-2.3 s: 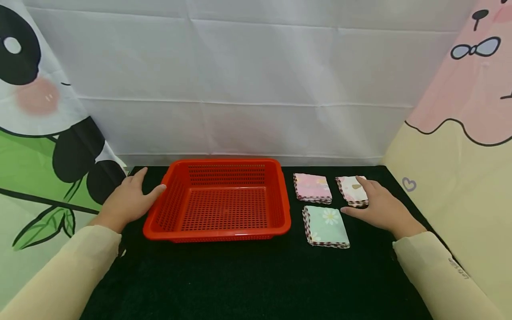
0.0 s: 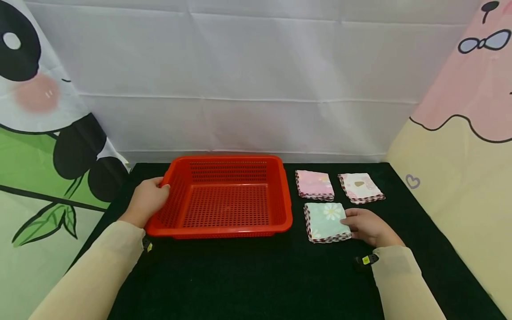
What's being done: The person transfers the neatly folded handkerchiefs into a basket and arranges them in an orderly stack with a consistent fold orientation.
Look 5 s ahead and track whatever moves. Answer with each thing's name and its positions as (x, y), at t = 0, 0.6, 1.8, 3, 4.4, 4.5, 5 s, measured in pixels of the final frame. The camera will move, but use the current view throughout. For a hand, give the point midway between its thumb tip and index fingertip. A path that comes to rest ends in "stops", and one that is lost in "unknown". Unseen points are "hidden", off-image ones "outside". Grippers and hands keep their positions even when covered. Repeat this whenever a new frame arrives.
folded mint green daisy handkerchief: (327, 222) (331, 208) (296, 182) (226, 165) (223, 193) (224, 196) (229, 199)
right hand: (331, 217) (332, 197) (298, 171) (227, 155) (225, 186) (229, 189) (235, 197)

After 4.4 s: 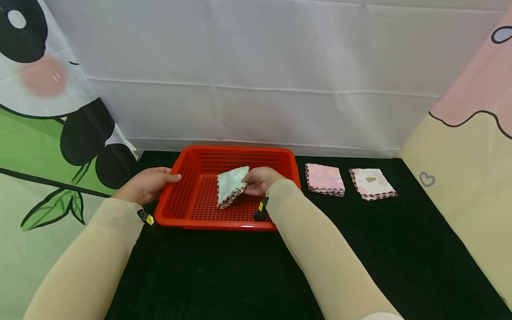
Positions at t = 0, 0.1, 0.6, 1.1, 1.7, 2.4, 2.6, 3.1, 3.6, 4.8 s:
right hand: (234, 178) (237, 182) (244, 189) (238, 176) (258, 157) (302, 153) (313, 157) (344, 160) (367, 161) unknown

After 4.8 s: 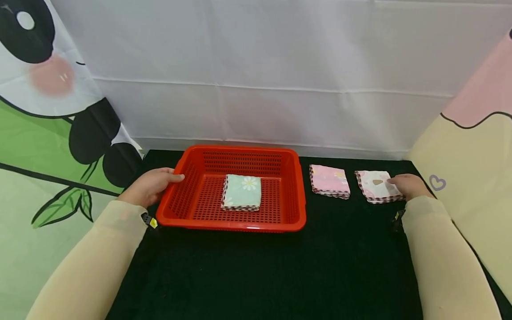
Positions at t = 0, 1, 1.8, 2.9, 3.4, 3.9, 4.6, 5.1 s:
folded white patterned handkerchief: (378, 186) (378, 184) (387, 177) (375, 162) (361, 161) (340, 150) (310, 137) (286, 137)

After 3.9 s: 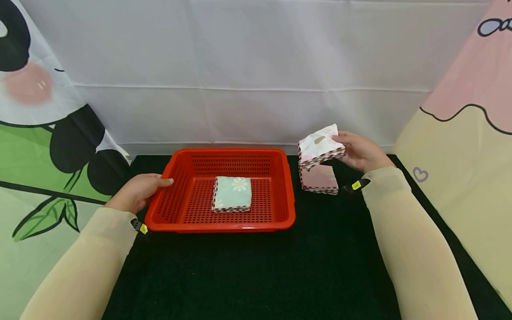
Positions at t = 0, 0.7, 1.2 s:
folded white patterned handkerchief: (321, 147) (293, 135) (270, 136)
right hand: (323, 134) (294, 122) (273, 123)

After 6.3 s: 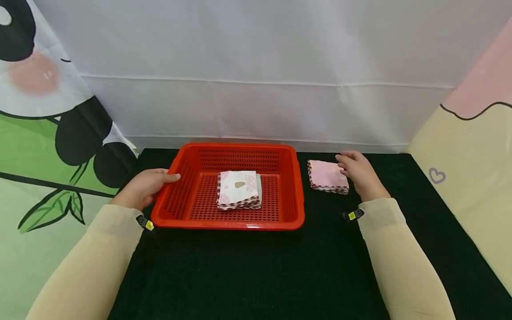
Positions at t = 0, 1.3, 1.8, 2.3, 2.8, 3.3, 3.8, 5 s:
folded pink handkerchief: (328, 176) (328, 176) (327, 175) (327, 175) (331, 169) (332, 155) (323, 153) (257, 158)
right hand: (331, 153) (338, 167) (333, 168) (332, 170) (332, 160) (334, 146) (325, 142) (261, 148)

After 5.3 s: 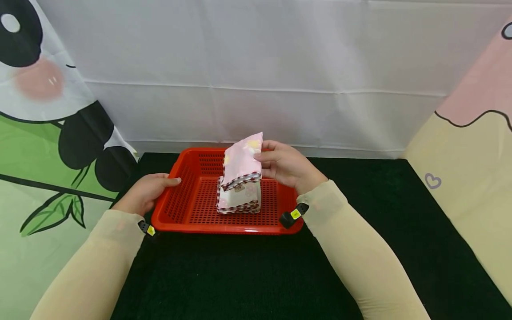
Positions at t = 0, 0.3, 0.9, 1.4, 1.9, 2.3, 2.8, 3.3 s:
folded pink handkerchief: (242, 162) (228, 162) (219, 167) (223, 178) (232, 186) (239, 187) stops
right hand: (245, 152) (231, 151) (221, 156) (224, 168) (238, 180) (252, 181) (245, 185) (236, 181)

